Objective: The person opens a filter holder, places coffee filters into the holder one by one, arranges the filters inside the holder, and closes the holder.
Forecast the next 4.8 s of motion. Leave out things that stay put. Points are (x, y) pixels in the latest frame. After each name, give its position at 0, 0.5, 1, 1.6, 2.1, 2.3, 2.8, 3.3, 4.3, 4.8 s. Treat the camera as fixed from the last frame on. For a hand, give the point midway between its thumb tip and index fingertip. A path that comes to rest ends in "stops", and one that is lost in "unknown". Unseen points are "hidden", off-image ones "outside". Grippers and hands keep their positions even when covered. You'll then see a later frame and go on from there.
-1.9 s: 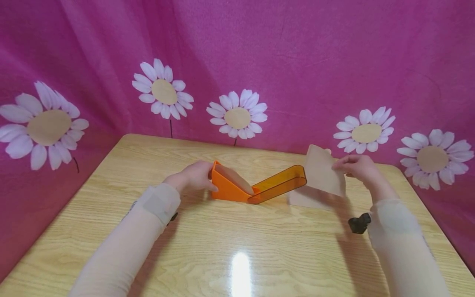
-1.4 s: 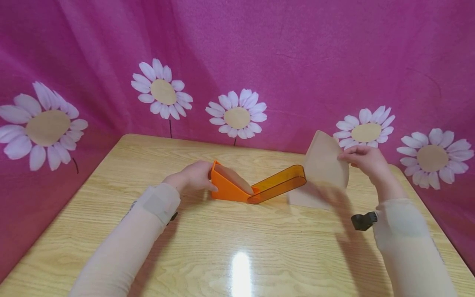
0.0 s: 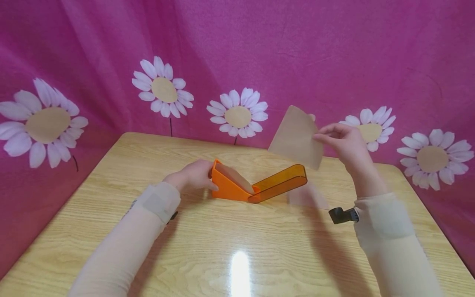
brown paper coffee filter: (298, 138) (278, 143) (263, 149) (252, 156) (245, 163) (242, 166) (239, 170) (236, 173) stops
right hand: (314, 136) (295, 140) (281, 146) (268, 152) (260, 158) (257, 160) (252, 165) (249, 168) (248, 174) (246, 176)

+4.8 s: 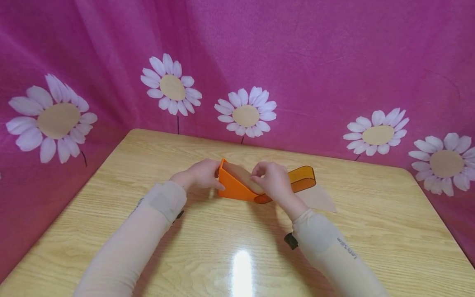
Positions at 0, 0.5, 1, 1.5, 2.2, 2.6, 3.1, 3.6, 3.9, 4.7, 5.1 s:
brown paper coffee filter: (318, 198) (318, 198) (318, 198) (318, 198) (318, 198) (318, 198) (313, 198) (312, 197) (316, 195) (331, 170) (331, 157)
right hand: (253, 176) (254, 180) (254, 180) (281, 156) (318, 164) (317, 181) (317, 188) (319, 186) (323, 184) (336, 161) (339, 149)

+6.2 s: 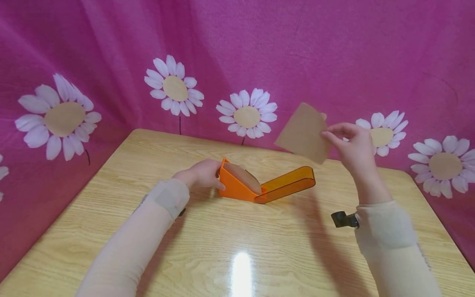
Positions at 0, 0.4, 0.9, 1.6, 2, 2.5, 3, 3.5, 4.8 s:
brown paper coffee filter: (304, 134) (284, 141) (266, 149) (251, 162) (246, 167) (244, 172) (242, 174) stops
right hand: (322, 133) (301, 139) (283, 146) (267, 157) (261, 162) (257, 166) (253, 173) (252, 176) (261, 171)

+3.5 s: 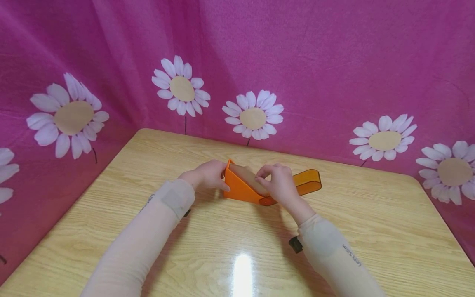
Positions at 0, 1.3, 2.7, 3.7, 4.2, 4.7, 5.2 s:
orange filter holder with hinged lid: (241, 189) (242, 189) (243, 188) (242, 185) (242, 185) (249, 182) (264, 176)
left hand: (234, 182) (235, 182) (236, 181) (235, 182) (236, 183) (244, 180) (257, 174)
right hand: (258, 178) (266, 173) (294, 169) (246, 169) (245, 171) (254, 168) (268, 163)

